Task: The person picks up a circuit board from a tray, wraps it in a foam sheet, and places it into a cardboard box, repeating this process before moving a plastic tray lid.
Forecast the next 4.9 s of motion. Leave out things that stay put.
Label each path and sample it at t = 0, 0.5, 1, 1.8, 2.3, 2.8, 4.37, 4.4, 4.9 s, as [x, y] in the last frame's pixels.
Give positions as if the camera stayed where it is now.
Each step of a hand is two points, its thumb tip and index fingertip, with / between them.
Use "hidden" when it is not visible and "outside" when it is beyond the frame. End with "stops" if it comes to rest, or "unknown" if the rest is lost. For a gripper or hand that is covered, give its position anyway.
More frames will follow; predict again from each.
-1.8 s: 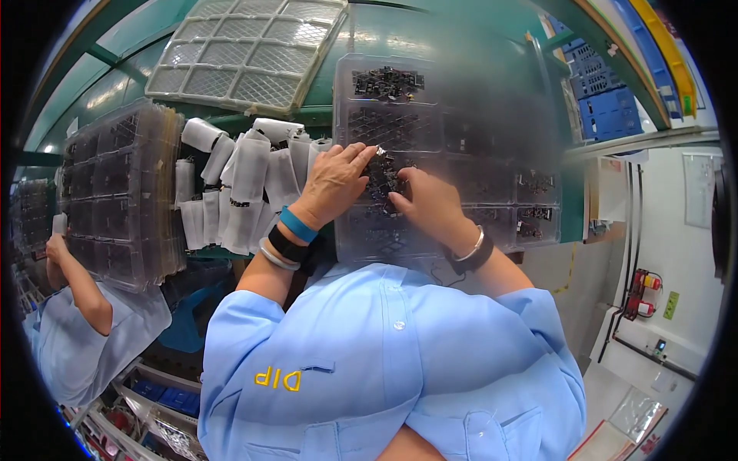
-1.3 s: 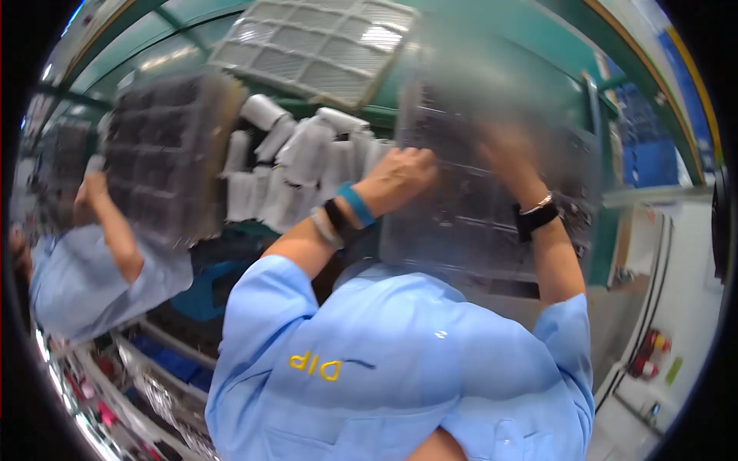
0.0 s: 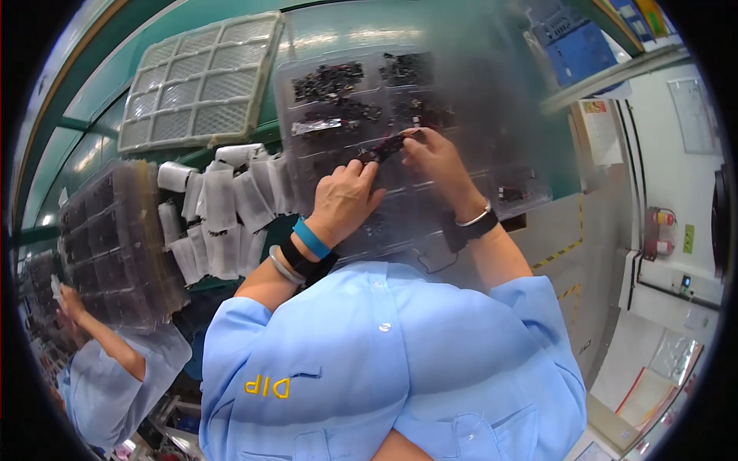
white foam wrapping sheet: [219, 196] [219, 196] [219, 196] [219, 196] [219, 196] [215, 184] [428, 162] [429, 161] [443, 158]
black circuit board: [386, 148] [435, 162] [426, 147] [427, 147] [437, 145] [449, 143] [449, 143] [449, 143] hidden
left hand: [373, 189]/[371, 170] [358, 192]/[356, 163] [336, 193]/[330, 167] [422, 183]/[443, 160] [422, 172]/[435, 161] [228, 204]/[208, 181] [445, 188]/[409, 142] [446, 187]/[410, 142] [442, 186]/[421, 138]
right hand: [407, 146]/[402, 134] [475, 159]/[466, 155] [435, 180]/[431, 165] [454, 141]/[453, 138] [454, 142]/[451, 130] [476, 155]/[470, 142] [437, 190]/[433, 165] [438, 188]/[434, 164] [458, 171]/[454, 157]

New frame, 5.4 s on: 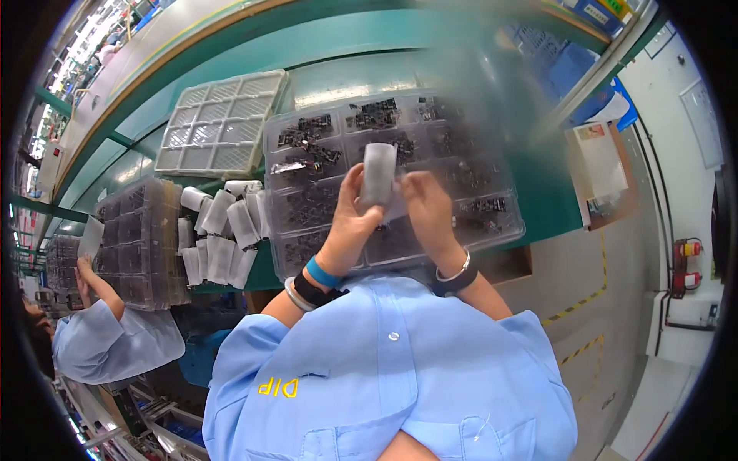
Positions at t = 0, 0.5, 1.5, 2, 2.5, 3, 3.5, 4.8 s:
white foam wrapping sheet: [378, 176] [358, 173] [311, 135] [305, 109] [311, 99] [300, 111] [355, 81] [456, 207]
stack of black circuit boards: hidden [338, 199] [304, 207] [304, 211] [308, 206] [304, 208] [301, 209] [315, 194]
left hand: [380, 210]/[364, 166] [329, 195]/[352, 178] [305, 197]/[323, 183] [301, 197]/[318, 180] [314, 194]/[326, 181] [307, 191]/[324, 179] [314, 200]/[320, 187] [362, 232]/[362, 217]
right hand: [404, 186]/[404, 182] [396, 161]/[389, 161] [330, 65]/[311, 62] [336, 7]/outside [295, 19]/outside [227, 59]/outside outside [537, 186]/[530, 188]

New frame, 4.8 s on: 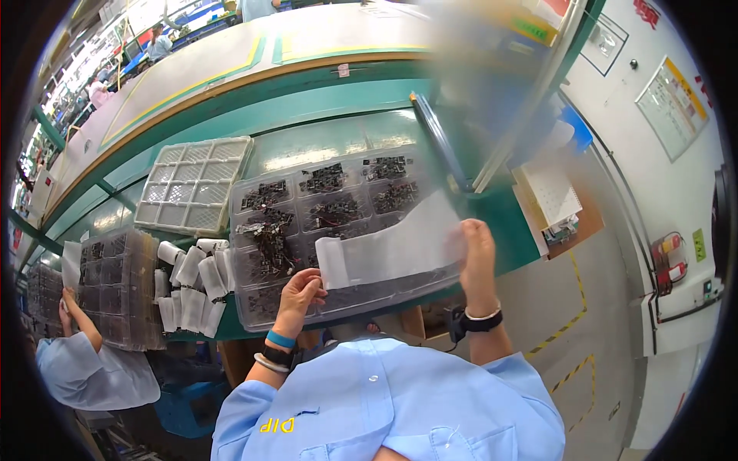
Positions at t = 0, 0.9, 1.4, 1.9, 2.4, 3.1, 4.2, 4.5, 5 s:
white foam wrapping sheet: [392, 251] [310, 269] [323, 317] [309, 317] [290, 305] [286, 322] [227, 371] [291, 369] [464, 323]
left hand: [315, 282]/[315, 269] [342, 297]/[342, 282] [279, 314]/[279, 283] [292, 322]/[302, 302] [278, 321]/[292, 305] [280, 319]/[271, 299] [230, 383]/[218, 373] [281, 368]/[274, 354] [342, 346]/[342, 333]
right hand: [466, 222]/[460, 225] [339, 281]/[338, 270] [345, 291]/[344, 279] [334, 304]/[342, 297] [295, 329]/[307, 303] [292, 329]/[282, 313] [244, 370]/[242, 364] [307, 374]/[301, 357] [465, 321]/[465, 321]

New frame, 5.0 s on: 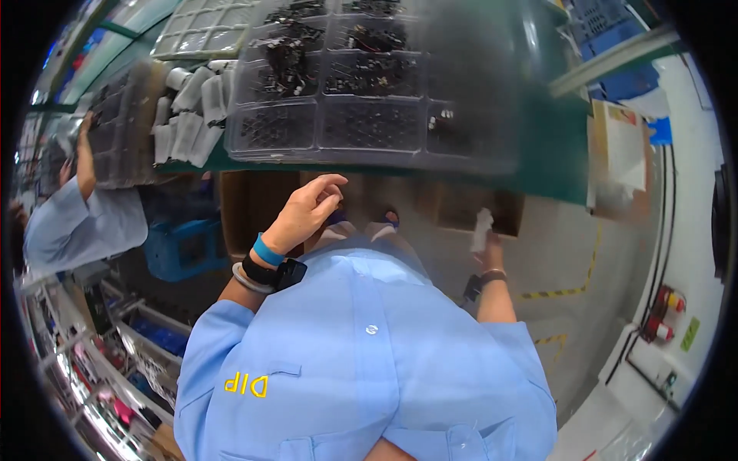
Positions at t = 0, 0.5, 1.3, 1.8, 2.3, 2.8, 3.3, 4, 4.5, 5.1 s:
stack of black circuit boards: [288, 63] [289, 56] [281, 53] [233, 68] [235, 106] [250, 110] [247, 109] [247, 113] [241, 106] [276, 121]
left hand: [334, 197]/[342, 181] [289, 65]/[245, 55] [284, 74]/[266, 47] [238, 65]/[238, 54] [232, 101]/[242, 89] [243, 108]/[258, 92] [242, 111]/[257, 96] [242, 112]/[257, 96] [235, 105]/[251, 90] [278, 126]/[290, 104]
right hand: [482, 229]/[482, 229] [463, 212]/[460, 211] [423, 213]/[423, 201] [445, 221]/[443, 205] [313, 48]/[313, 44] [290, 38]/[293, 33] [299, 42]/[305, 40] [311, 32]/[315, 25] [293, 25]/[299, 23] [283, 106]/[299, 101]

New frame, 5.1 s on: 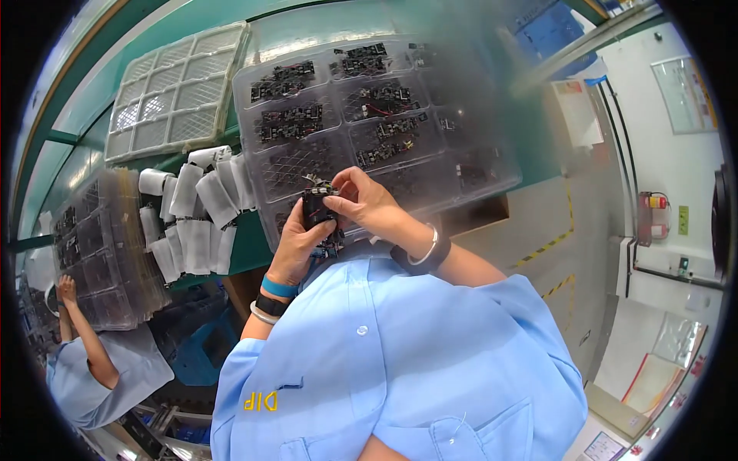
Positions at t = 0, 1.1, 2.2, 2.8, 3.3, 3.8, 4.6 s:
stack of black circuit boards: [322, 216] [248, 226] [281, 225] [289, 221] [293, 219] [295, 205] [305, 212]
left hand: [331, 221]/[326, 194] [241, 221]/[240, 207] [276, 220]/[275, 203] [287, 216]/[284, 199] [290, 216]/[287, 200] [287, 203]/[293, 180] [299, 210]/[301, 192]
right hand: [326, 200]/[333, 188] [318, 138]/[317, 127] [391, 109]/[391, 101] [391, 116]/[392, 107] [387, 113]/[382, 101] [355, 144]/[355, 137] [317, 198]/[316, 189]

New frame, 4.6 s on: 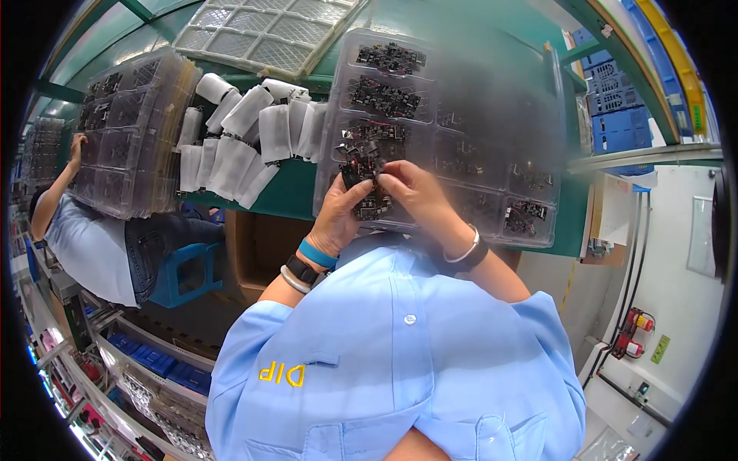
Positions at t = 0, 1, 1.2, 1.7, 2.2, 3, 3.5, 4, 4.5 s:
stack of black circuit boards: [366, 184] [363, 162] [384, 175] [384, 180] [402, 181] [378, 172] [386, 173] [400, 200] [301, 187]
black circuit board: hidden hidden hidden hidden hidden hidden hidden [415, 182] [379, 189]
left hand: [363, 180]/[370, 165] [344, 154]/[379, 151] [371, 160]/[395, 159] [381, 170]/[395, 162] [399, 177]/[418, 162] [378, 173]/[392, 157] [386, 177]/[402, 160] [397, 205]/[413, 191] [301, 178]/[310, 156]
right hand: [383, 177]/[383, 168] [380, 188]/[385, 168] [402, 196]/[403, 173] [477, 215]/[476, 200] [421, 201]/[427, 190] [472, 225]/[473, 216] [465, 222]/[466, 211] [432, 194]/[432, 178] [407, 184]/[406, 178]

